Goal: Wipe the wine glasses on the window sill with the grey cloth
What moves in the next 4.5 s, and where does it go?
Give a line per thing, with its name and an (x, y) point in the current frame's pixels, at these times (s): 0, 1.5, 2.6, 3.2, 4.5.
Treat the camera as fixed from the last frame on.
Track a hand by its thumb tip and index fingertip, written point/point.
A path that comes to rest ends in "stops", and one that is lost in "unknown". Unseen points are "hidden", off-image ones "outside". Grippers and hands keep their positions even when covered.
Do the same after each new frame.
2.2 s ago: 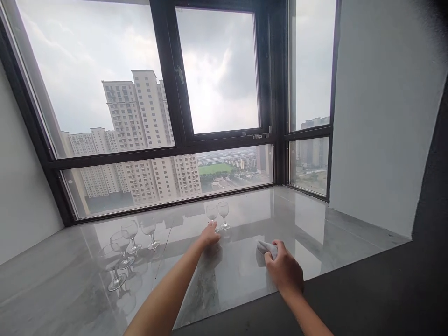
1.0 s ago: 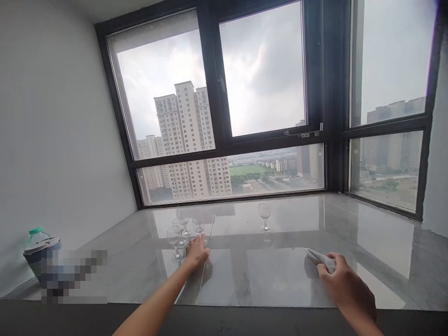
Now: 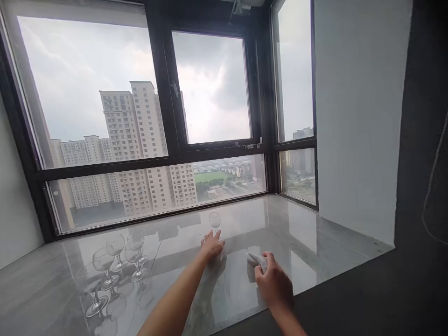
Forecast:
grey cloth: (257, 261) (257, 264) (257, 263) (182, 264) (191, 265)
clear wine glass: (215, 224) (123, 294) (175, 262) (170, 259) (172, 264)
left hand: (223, 242)/(219, 232) (133, 309)/(136, 296) (164, 274)/(168, 279) (160, 272)/(165, 275) (159, 275)/(165, 272)
right hand: (263, 265)/(263, 257) (259, 262)/(263, 258) (260, 265)/(263, 258) (183, 264)/(190, 250) (189, 266)/(200, 245)

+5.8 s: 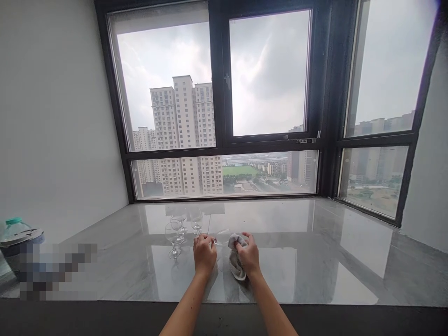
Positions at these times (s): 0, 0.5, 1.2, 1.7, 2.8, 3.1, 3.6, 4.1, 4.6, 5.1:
grey cloth: (237, 255) (238, 247) (236, 254) (237, 247) (238, 251) (237, 250) (236, 249) (236, 247) (235, 243) (231, 243)
clear wine glass: (223, 241) (224, 243) (225, 243) (225, 241) (225, 242) (225, 242) (225, 242) (225, 241) (226, 242) (207, 230)

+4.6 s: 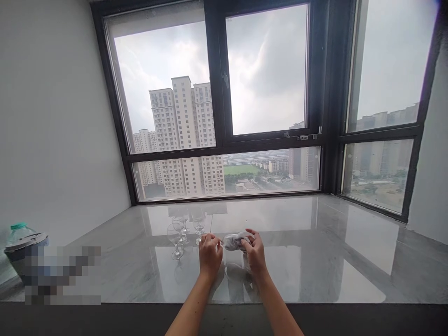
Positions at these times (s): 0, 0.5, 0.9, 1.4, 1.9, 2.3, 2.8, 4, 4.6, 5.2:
grey cloth: (238, 243) (234, 243) (235, 242) (287, 235) (293, 235) (292, 234) (294, 234) (295, 238) (291, 237) (291, 238)
clear wine glass: (228, 243) (210, 231) (220, 234) (225, 234) (227, 238) (254, 221) (263, 216) stops
left hand: (217, 244)/(221, 244) (217, 237)/(220, 237) (225, 242)/(227, 249) (226, 244)/(229, 245) (231, 245)/(228, 254) (255, 230)/(256, 235) (243, 234)/(245, 231) (204, 233)/(202, 233) (210, 234)/(209, 237) (211, 234)/(209, 237)
right hand: (242, 238)/(246, 230) (239, 239)/(244, 233) (240, 236)/(246, 229) (288, 233)/(290, 224) (298, 237)/(298, 225) (298, 237)/(300, 219) (296, 237)/(297, 222) (300, 236)/(302, 227) (294, 238)/(293, 225) (295, 238)/(294, 225)

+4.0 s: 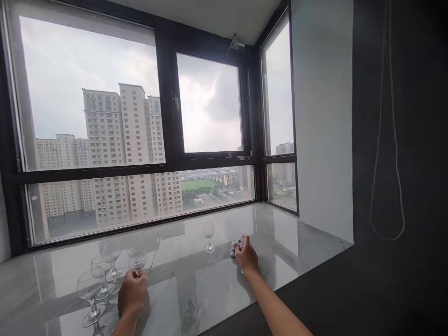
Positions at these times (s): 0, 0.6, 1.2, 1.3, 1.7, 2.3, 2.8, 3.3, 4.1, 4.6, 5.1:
clear wine glass: (137, 265) (145, 266) (146, 263) (147, 263) (150, 261) (158, 255) (155, 260) stops
left hand: (143, 270)/(140, 271) (150, 269)/(150, 273) (153, 269)/(150, 274) (153, 270)/(151, 274) (156, 269)/(154, 274) (157, 268)/(156, 270) (160, 272)/(157, 278) stops

